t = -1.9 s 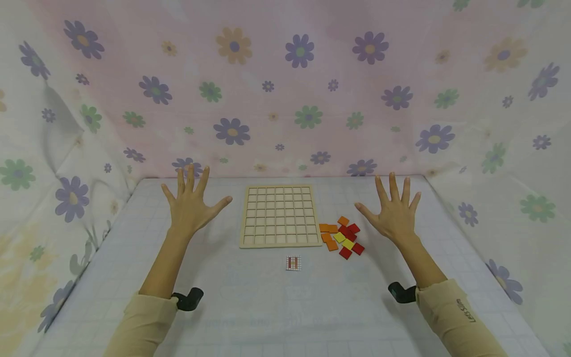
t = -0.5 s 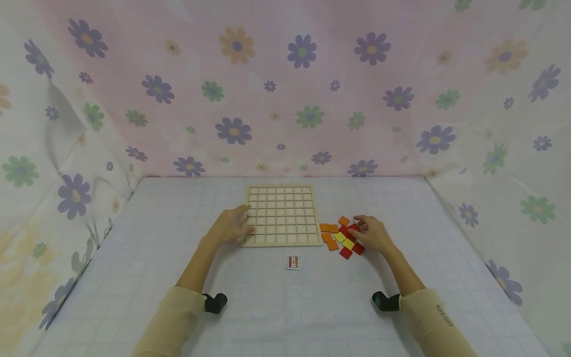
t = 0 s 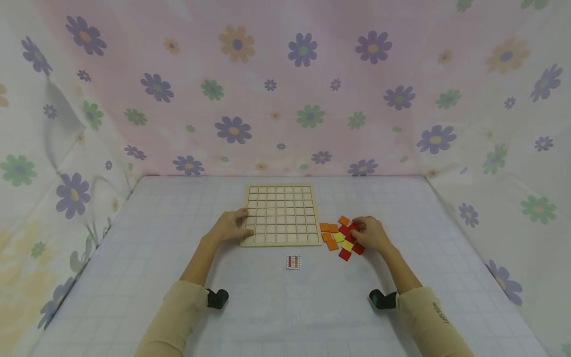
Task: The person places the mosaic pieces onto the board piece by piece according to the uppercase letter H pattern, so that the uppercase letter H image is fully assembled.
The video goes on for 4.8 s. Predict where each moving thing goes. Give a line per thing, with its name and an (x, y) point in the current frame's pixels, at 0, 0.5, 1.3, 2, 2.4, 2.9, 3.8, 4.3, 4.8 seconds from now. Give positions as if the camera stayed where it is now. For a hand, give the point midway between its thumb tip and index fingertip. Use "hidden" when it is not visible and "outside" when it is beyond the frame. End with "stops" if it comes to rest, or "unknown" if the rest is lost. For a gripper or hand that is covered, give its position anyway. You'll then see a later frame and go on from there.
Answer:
red square tile: (353, 227) (353, 224) (297, 200) (268, 197) (263, 198) stops
right hand: (359, 227) (358, 226) (301, 204) (272, 200) (266, 199) (265, 198) (293, 203) (352, 218) (362, 234)

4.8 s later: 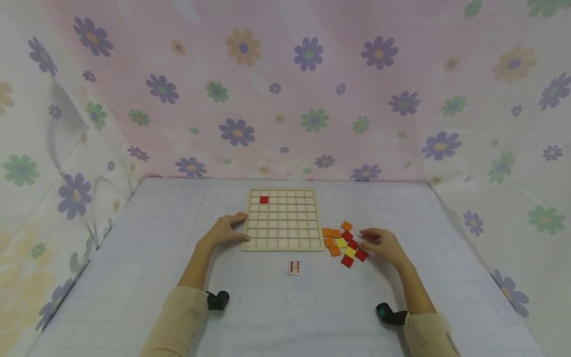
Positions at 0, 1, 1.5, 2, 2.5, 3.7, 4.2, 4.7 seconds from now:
red square tile: (361, 255) (363, 244) (348, 223) (308, 204) (275, 208) (263, 208) stops
right hand: (365, 239) (367, 245) (353, 224) (313, 206) (280, 209) (268, 207) (267, 207) (262, 206)

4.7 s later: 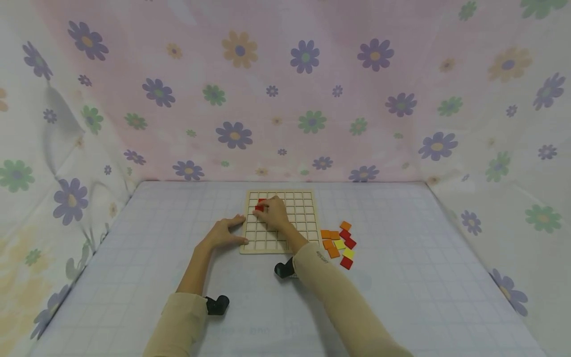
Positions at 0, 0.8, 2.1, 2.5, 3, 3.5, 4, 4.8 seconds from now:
red square tile: (350, 243) (350, 243) (352, 239) (354, 238) (348, 232) (316, 218) (286, 212) (264, 213)
right hand: (260, 209) (285, 211) (357, 239) (360, 241) (355, 234) (324, 221) (292, 215) (269, 214)

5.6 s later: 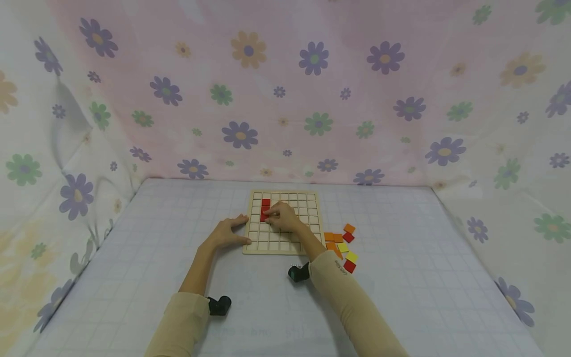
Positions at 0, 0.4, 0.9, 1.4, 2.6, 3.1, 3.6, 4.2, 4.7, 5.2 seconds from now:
red square tile: (348, 237) (348, 237) (348, 237) hidden (353, 231) (354, 227) (351, 226) (308, 215) (277, 219) (267, 224)
right hand: (269, 218) (270, 218) (285, 217) (337, 223) (363, 226) (363, 228) (358, 228) (314, 218) (282, 222) (271, 224)

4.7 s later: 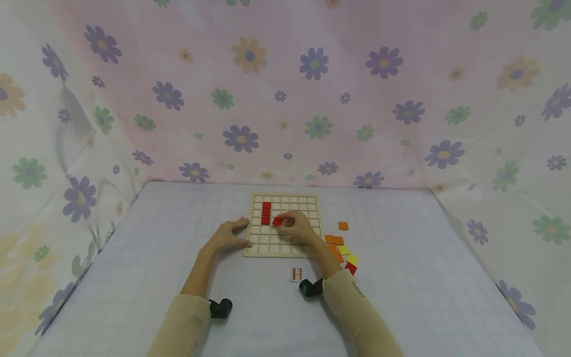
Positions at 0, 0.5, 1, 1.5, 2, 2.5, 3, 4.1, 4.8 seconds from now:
red square tile: (277, 221) (267, 226) stops
red square tile: (351, 269) (351, 269) (351, 269) (351, 269) (351, 269) (351, 269) (349, 268) (356, 254) (358, 252)
right hand: (283, 224) (272, 226) (269, 228) (270, 230) (293, 230) (347, 244) (358, 264) (360, 253) (365, 253)

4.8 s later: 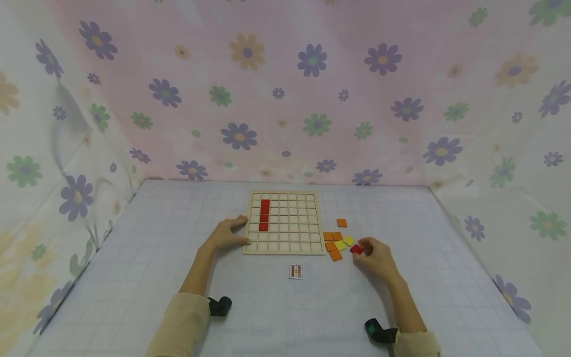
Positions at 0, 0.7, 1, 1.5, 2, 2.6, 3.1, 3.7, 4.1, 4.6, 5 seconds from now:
red square tile: (356, 249) (331, 230) (305, 226) (272, 229) (263, 234) stops
right hand: (363, 250) (337, 232) (310, 229) (275, 232) (267, 234) (268, 237) (285, 235) (343, 224) (353, 224) (352, 226) (353, 238)

